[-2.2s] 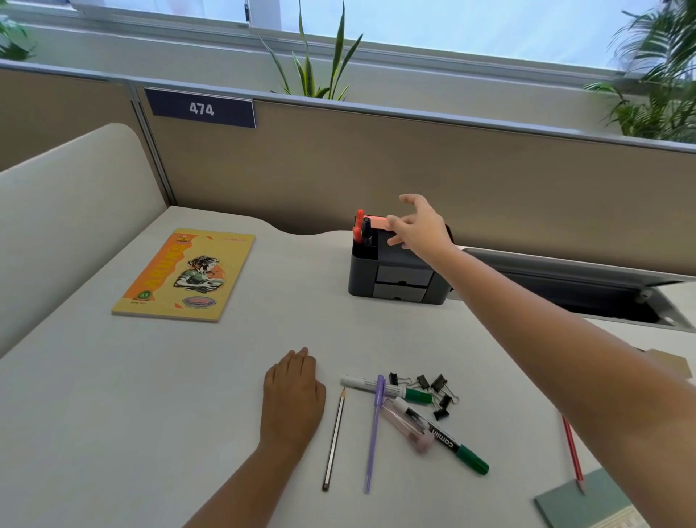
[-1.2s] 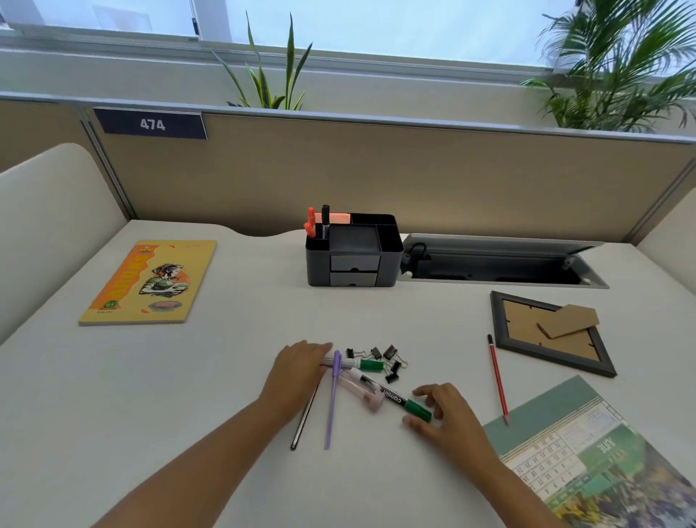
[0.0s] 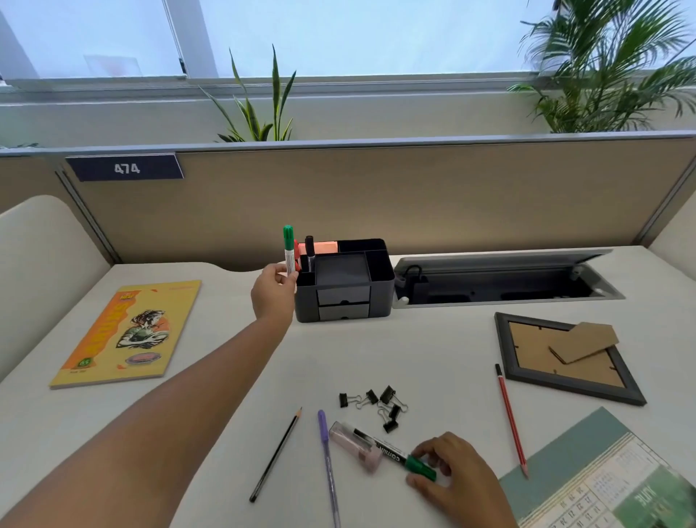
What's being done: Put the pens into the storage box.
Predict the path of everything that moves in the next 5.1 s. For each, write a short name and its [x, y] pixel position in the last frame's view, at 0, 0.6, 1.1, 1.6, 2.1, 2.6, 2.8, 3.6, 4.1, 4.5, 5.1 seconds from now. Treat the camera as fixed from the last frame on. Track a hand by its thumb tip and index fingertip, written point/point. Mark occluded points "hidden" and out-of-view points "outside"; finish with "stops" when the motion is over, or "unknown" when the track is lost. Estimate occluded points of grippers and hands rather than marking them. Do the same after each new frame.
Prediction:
white marker with green cap: [289, 253] [302, 272] stops
green-capped marker with black label: [389, 452] [391, 450] [401, 440] [376, 292] [327, 270] [304, 272] stops
translucent pink highlighter: [355, 445] [355, 445] [355, 445] [355, 445] [355, 445] [355, 445] [341, 435] [383, 253] [364, 246] [370, 253] [357, 248]
left hand: [293, 269]/[286, 268] [297, 280]/[283, 274] [270, 397]/[271, 383] [265, 403]/[265, 394] [262, 400]/[262, 395] [259, 402]/[260, 400] [255, 404]/[258, 403] [263, 412]/[266, 417] [271, 415]/[269, 403] [274, 413]/[269, 398] [277, 407]/[271, 402]
right hand: [407, 483]/[404, 456] [408, 478]/[412, 465] [417, 456]/[420, 451] [394, 291]/[386, 284] [328, 266]/[326, 258] [337, 378]/[330, 363] [346, 460]/[329, 433] [386, 256]/[387, 258] [375, 239]/[366, 219] [381, 258]/[374, 241] [381, 248]/[362, 233]

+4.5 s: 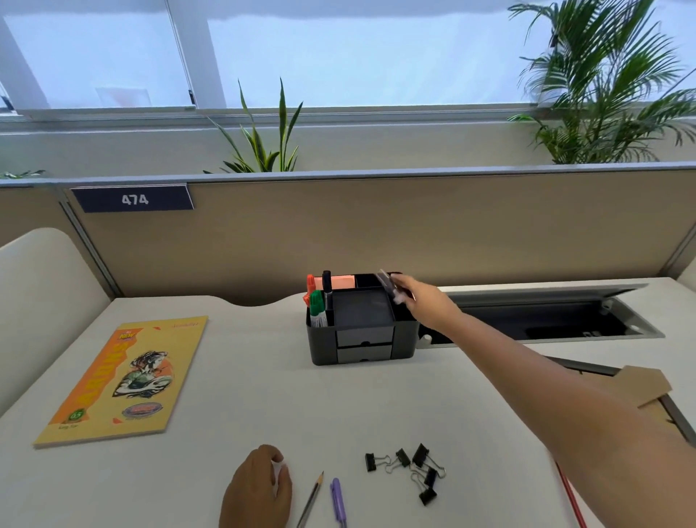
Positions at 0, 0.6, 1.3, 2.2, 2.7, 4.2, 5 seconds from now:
translucent pink highlighter: [390, 286] [375, 280] hidden hidden hidden hidden hidden
red pencil: [571, 495] [571, 495] [571, 495] [571, 495] [571, 495] [436, 313] [419, 330]
black and silver pencil: [308, 507] [308, 507] [308, 507] [303, 527] outside outside [308, 516]
left hand: [288, 477]/[284, 461] [293, 473]/[287, 467] [284, 461]/[279, 461] outside outside outside outside
right hand: [404, 293]/[395, 274] [402, 282]/[380, 264] [408, 291]/[390, 263] outside outside [442, 297]/[442, 301] [359, 510]/[348, 493]

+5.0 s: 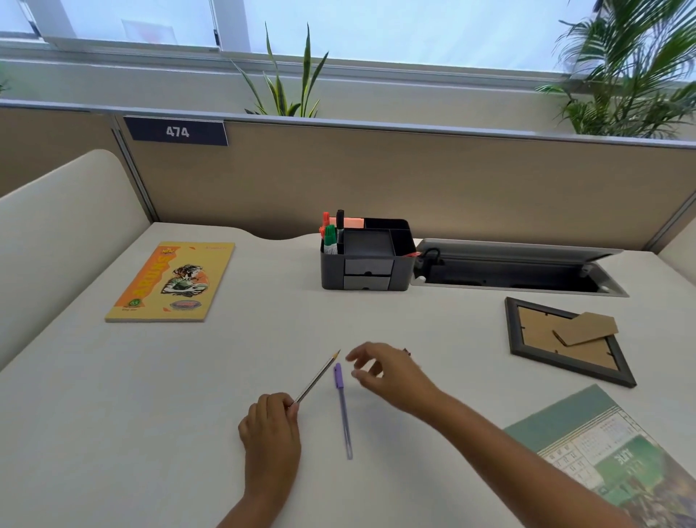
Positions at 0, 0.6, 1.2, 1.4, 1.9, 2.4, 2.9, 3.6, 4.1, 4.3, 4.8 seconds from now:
black and silver pencil: [314, 382] [322, 387] [322, 383] [320, 385] [412, 241] [418, 240] hidden hidden hidden hidden hidden
purple pen: [344, 412] [344, 412] [344, 412] [344, 412] [344, 412] [344, 412] [344, 412] [358, 409] [391, 254] [415, 222] [409, 253]
left hand: [289, 407]/[291, 415] [297, 391]/[296, 408] [303, 390]/[301, 403] [307, 394]/[303, 405] [319, 397]/[303, 387] [316, 393]/[306, 392] [312, 394]/[305, 403] [310, 398]/[305, 406] [312, 399]/[307, 403] [313, 401]/[307, 400] [313, 397]/[306, 397]
right hand: [353, 371]/[346, 361] [348, 387]/[339, 377] [342, 370]/[338, 374] [332, 368]/[328, 363] [443, 236]/[427, 232] [432, 226]/[421, 227] [379, 287]/[373, 282] [334, 371]/[340, 352] [399, 230]/[402, 229] [424, 205]/[427, 202] [413, 226]/[420, 219]

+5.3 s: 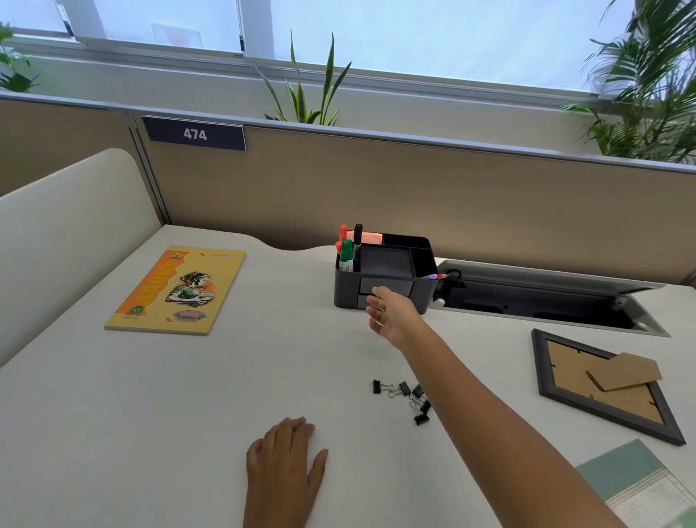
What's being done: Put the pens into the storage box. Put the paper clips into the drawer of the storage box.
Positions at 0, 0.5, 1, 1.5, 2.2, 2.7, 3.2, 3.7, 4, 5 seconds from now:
translucent organizer drawer: [388, 286] [384, 288] [385, 298] [386, 305] stops
black binder clip: [378, 386] [378, 386] [378, 386] [378, 386] [378, 388] [377, 304] hidden hidden hidden hidden
left hand: [321, 437]/[312, 432] [320, 436]/[313, 431] [320, 434]/[313, 429] [322, 434]/[314, 431] [322, 436]/[314, 432] [319, 450]/[310, 434] [313, 444]/[308, 438] [391, 391]/[381, 365] [407, 416]/[394, 401] [396, 355]/[390, 341]
right hand: [373, 292]/[368, 295] [373, 289]/[368, 290] [371, 302]/[367, 302] [372, 316]/[370, 317] [375, 387]/[361, 377] [374, 307]/[365, 295] [412, 302]/[406, 292] [453, 376]/[448, 355] stops

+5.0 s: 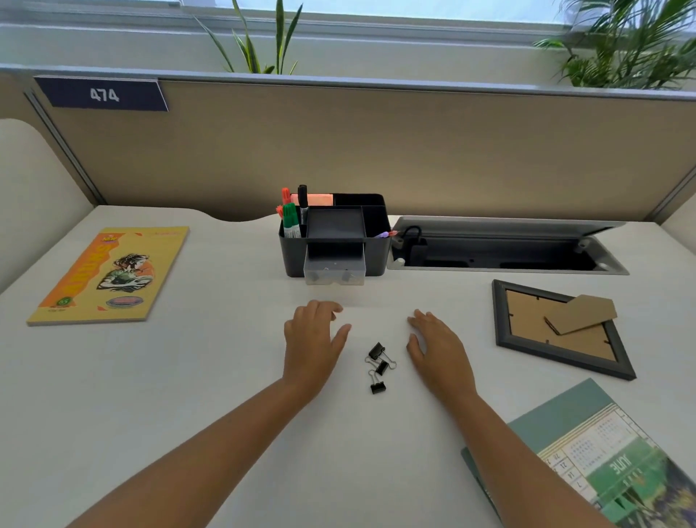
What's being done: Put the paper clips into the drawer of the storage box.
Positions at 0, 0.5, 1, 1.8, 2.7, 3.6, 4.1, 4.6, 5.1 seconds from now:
black binder clip: [376, 352] [376, 352] [378, 343] [323, 258] hidden hidden hidden hidden hidden
black binder clip: [382, 368] [382, 368] [382, 368] [382, 368] [382, 368] [382, 368] [382, 368] [382, 368] [367, 358]
black binder clip: [377, 386] [377, 386] [377, 386] [377, 386] [375, 386] [344, 275] hidden hidden hidden
left hand: [346, 323]/[339, 309] [365, 348]/[387, 324] [374, 348]/[377, 330] [323, 262]/[311, 247] [396, 388]/[372, 366] [347, 280]/[339, 275] [361, 275]/[341, 259] [392, 384]/[396, 353] [365, 365]/[372, 354]

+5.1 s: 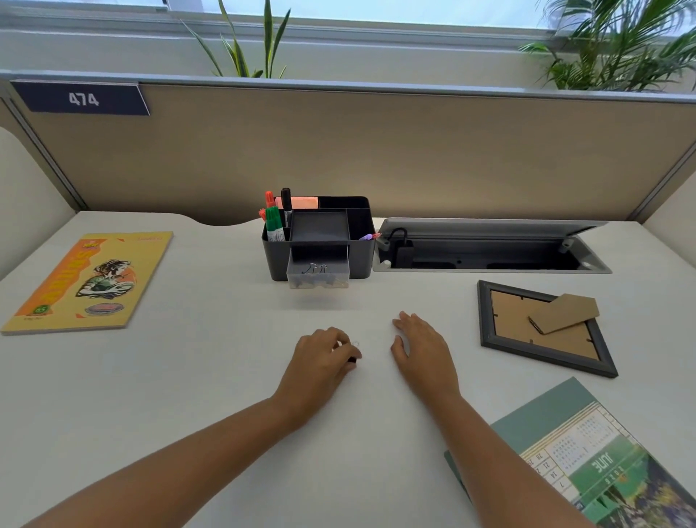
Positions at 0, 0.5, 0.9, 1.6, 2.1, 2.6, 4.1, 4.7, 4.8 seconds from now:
translucent organizer drawer: [319, 273] [319, 273] [319, 273] [319, 273] [330, 271] [332, 254] [341, 250] [333, 249] [333, 249]
black binder clip: [352, 359] [318, 263] [337, 265] [337, 265] [337, 265] hidden hidden hidden hidden
left hand: [350, 366]/[356, 356] [319, 268]/[319, 257] [326, 302]/[327, 286] [321, 298]/[322, 255] [332, 289]/[315, 240] [325, 264]/[319, 229] [321, 276]/[319, 241] [339, 275]/[326, 237] [337, 301]/[322, 265]

